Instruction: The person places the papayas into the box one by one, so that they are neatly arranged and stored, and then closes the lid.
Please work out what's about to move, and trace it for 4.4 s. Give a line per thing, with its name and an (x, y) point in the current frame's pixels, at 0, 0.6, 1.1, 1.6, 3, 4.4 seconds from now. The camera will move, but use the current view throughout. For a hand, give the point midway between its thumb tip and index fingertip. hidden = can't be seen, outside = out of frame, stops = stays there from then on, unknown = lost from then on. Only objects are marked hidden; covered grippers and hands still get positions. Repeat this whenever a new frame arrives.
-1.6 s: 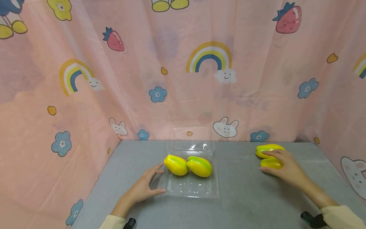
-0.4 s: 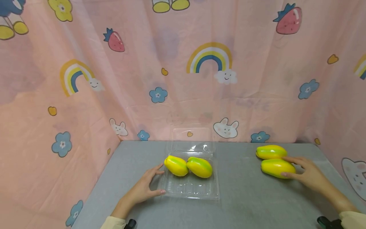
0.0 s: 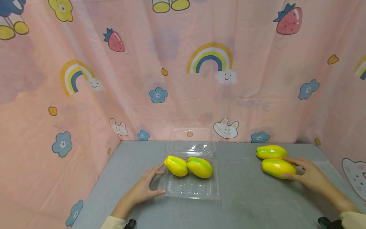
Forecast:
yellow-green papaya: (279, 169) (279, 168) (279, 169) (276, 167) (253, 173) (237, 173)
right hand: (286, 166) (287, 166) (287, 166) (284, 165) (261, 169) (246, 169)

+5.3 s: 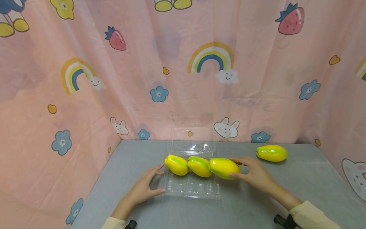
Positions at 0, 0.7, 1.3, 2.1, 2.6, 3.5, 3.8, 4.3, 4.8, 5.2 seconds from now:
yellow-green papaya: (224, 169) (216, 169) (211, 169) (201, 171) (195, 172) (183, 176) (182, 176) (179, 177) (176, 179) (175, 182)
right hand: (233, 166) (225, 166) (220, 166) (210, 168) (205, 170) (193, 173) (191, 172) (188, 172) (185, 174) (184, 177)

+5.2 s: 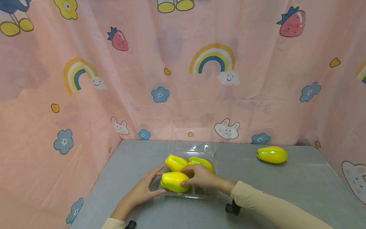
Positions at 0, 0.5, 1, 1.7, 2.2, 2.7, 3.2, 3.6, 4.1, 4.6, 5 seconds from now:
right hand: (184, 177) (184, 179) (184, 180) (184, 181) (185, 181) (187, 180) (194, 176) (206, 169) (221, 164) (236, 162) (244, 163)

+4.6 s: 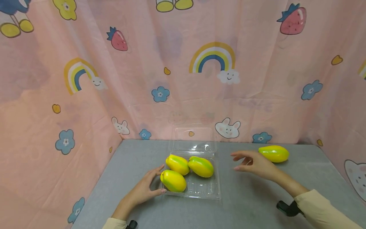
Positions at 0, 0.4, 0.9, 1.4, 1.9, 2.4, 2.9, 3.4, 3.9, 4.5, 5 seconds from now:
right hand: (237, 161) (245, 162) (252, 162) (259, 159) (267, 154) (271, 149) (275, 144) (279, 144) (281, 147) (281, 150) (281, 150)

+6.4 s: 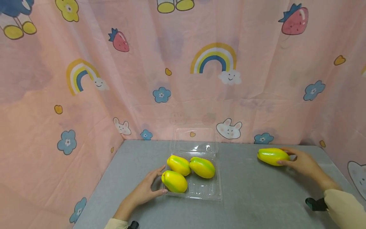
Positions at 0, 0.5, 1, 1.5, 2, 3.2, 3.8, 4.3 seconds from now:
yellow-green papaya: (273, 156) (268, 159) (262, 160) (255, 162) (251, 163) (240, 167) (239, 168) (236, 168)
right hand: (283, 154) (277, 155) (271, 157) (263, 159) (259, 161) (250, 164) (248, 165) (246, 165)

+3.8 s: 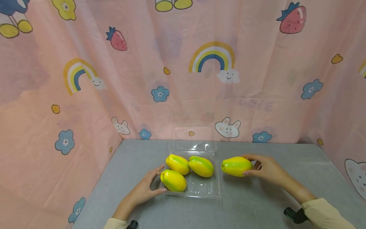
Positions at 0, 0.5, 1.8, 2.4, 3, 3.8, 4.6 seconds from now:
yellow-green papaya: (237, 167) (235, 167) (228, 168) (221, 169) (213, 170) (204, 175) (202, 180)
right hand: (246, 163) (244, 163) (238, 165) (231, 166) (223, 167) (215, 173) (212, 177)

